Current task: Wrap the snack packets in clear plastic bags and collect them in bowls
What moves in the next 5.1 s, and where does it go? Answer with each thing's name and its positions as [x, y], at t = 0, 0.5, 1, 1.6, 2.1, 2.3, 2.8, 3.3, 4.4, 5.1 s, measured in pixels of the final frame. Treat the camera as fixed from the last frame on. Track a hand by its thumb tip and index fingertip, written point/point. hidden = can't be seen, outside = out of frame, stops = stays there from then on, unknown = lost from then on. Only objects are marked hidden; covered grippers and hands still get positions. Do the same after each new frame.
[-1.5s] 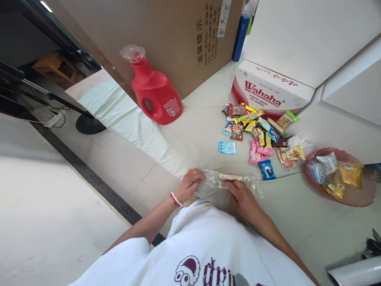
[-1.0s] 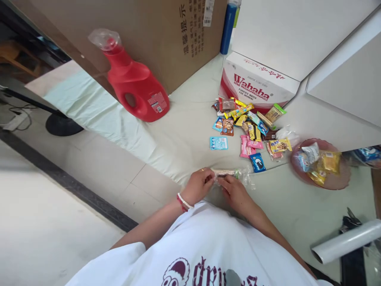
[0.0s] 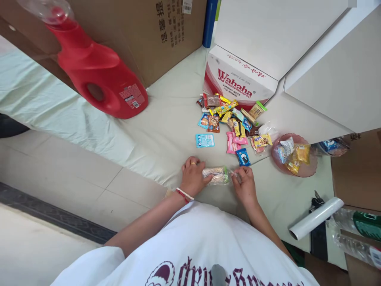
green and beige snack packets in clear wrap: [215, 176] [214, 166] [297, 163] [293, 151] stops
clear plastic sheet: hidden hidden hidden hidden hidden [264, 147] [243, 180] [234, 169] [227, 175] [234, 174]
left hand: [211, 175]/[205, 170] [215, 167]/[213, 168] [206, 176]/[202, 171] [191, 180]/[193, 177] [189, 180]/[192, 178] [198, 176]/[199, 176] [222, 165]/[218, 168] [218, 163]/[213, 164] [223, 185]/[219, 172] [218, 167]/[219, 167]
right hand: [233, 174]/[232, 173] [216, 180]/[216, 164] [288, 169]/[293, 161] [297, 143]/[294, 143] unknown

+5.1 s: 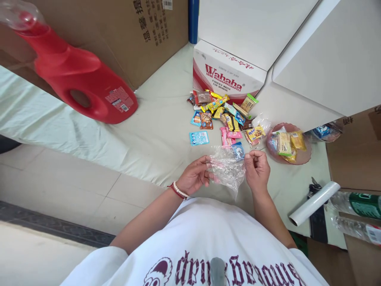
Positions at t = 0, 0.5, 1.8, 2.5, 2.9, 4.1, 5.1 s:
clear plastic sheet: [227, 168] [234, 173] [229, 176] [232, 172] [232, 175] [229, 172] [218, 166]
left hand: [211, 163]/[213, 163] [223, 178]/[222, 169] [225, 173]/[221, 178] [230, 175]/[224, 170] [227, 168]/[225, 174] [228, 171]/[225, 173] [187, 152]/[186, 158]
right hand: [247, 156]/[248, 156] [246, 154]/[247, 155] [230, 174]/[230, 178] [232, 167]/[234, 171] [233, 168]/[232, 171] [231, 174]/[230, 176] [242, 169]/[246, 171]

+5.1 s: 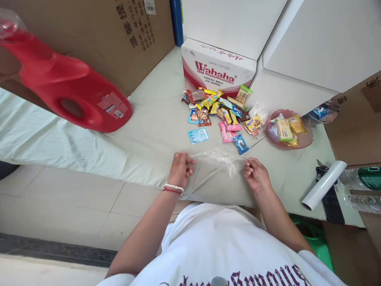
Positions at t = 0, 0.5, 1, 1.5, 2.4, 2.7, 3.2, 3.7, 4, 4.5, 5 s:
clear plastic sheet: [221, 160] [227, 140] [226, 139] [230, 144] [225, 156] [221, 168] [239, 164] [249, 160] [222, 163] [224, 166] [214, 168]
left hand: [188, 149]/[188, 156] [208, 153]/[201, 153] [214, 128]/[210, 144] [211, 146]/[203, 153] [188, 173]/[194, 177] [178, 196]/[193, 195] [203, 181]/[210, 181] [252, 174]/[247, 172] [214, 160]/[207, 158] [204, 189]/[201, 165] [204, 190]/[201, 164]
right hand: [247, 158]/[250, 161] [242, 158]/[245, 160] [238, 162]/[237, 167] [249, 164]/[247, 167] [252, 157]/[254, 160] [250, 156]/[251, 158] [233, 181]/[231, 167] [227, 177]/[225, 178] [228, 175]/[216, 171] [249, 165]/[240, 163] [228, 127]/[239, 122]

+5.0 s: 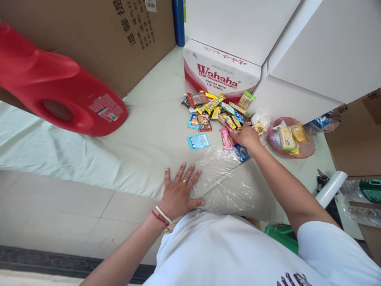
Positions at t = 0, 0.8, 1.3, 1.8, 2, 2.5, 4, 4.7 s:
clear plastic sheet: [225, 179] [225, 179] [225, 179] [225, 179] [225, 179] [225, 179] [215, 178] [218, 177]
pink snack packets: [228, 138] [245, 130] [224, 176] [223, 177] [220, 177] [220, 176] [216, 178] [217, 178]
right hand: [229, 134]/[241, 129] [242, 132]/[245, 130] [219, 171]/[226, 175] [226, 174]/[222, 168] [221, 186]/[220, 165] [219, 187]/[222, 168] [224, 202]/[221, 178] [243, 174]/[250, 185]

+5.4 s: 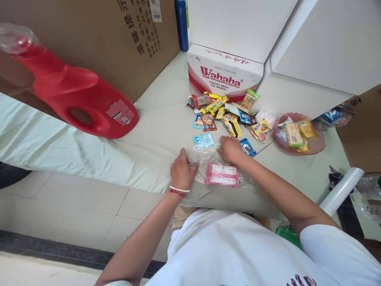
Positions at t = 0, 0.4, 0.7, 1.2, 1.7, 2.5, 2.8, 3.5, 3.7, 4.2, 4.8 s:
clear plastic sheet: [219, 167] [216, 170] [219, 174] [229, 169] [229, 174] [215, 170] [237, 178] [306, 139] [306, 139] hidden hidden
pink snack packets: [223, 175] [221, 175] [220, 174] [220, 169] [222, 174] [215, 170] [236, 178] [306, 139] [306, 139] hidden hidden
left hand: [195, 163]/[187, 150] [196, 163]/[193, 165] [187, 166]/[189, 166] [221, 174]/[223, 176] [222, 178]/[225, 178] [216, 173]/[209, 165] [240, 196]/[249, 193] [204, 182]/[204, 176] [205, 183]/[208, 179] [204, 184]/[209, 182] [204, 185]/[209, 183]
right hand: [220, 149]/[221, 141] [222, 166]/[219, 167] [224, 185]/[214, 184] [228, 185]/[218, 185] [242, 170]/[242, 170] [221, 173]/[216, 169] [247, 180]/[241, 172] [318, 135]/[317, 129] [312, 140]/[315, 134] [284, 115]/[279, 115] [277, 119]/[278, 117]

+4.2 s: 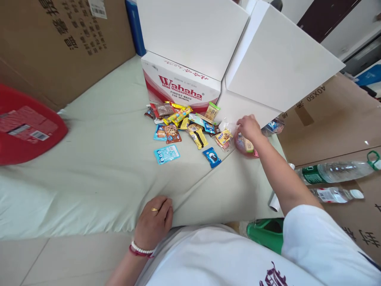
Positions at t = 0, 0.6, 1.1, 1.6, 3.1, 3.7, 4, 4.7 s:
clear plastic sheet: hidden [231, 129] [228, 124] [197, 183] [197, 185] [204, 172] [201, 176] [210, 179]
left hand: [169, 205]/[174, 202] [168, 206]/[174, 203] [168, 207]/[173, 204] [194, 183]/[192, 185] [194, 186]/[190, 182] [188, 175]/[187, 178] [197, 176]/[196, 177] [204, 179]/[201, 181]
right hand: [241, 126]/[238, 126] [237, 129]/[237, 128] [234, 123]/[236, 125] [201, 183]/[198, 186] [197, 187]/[200, 191] [222, 163]/[224, 164] [198, 179]/[201, 182] [210, 182]/[210, 185]

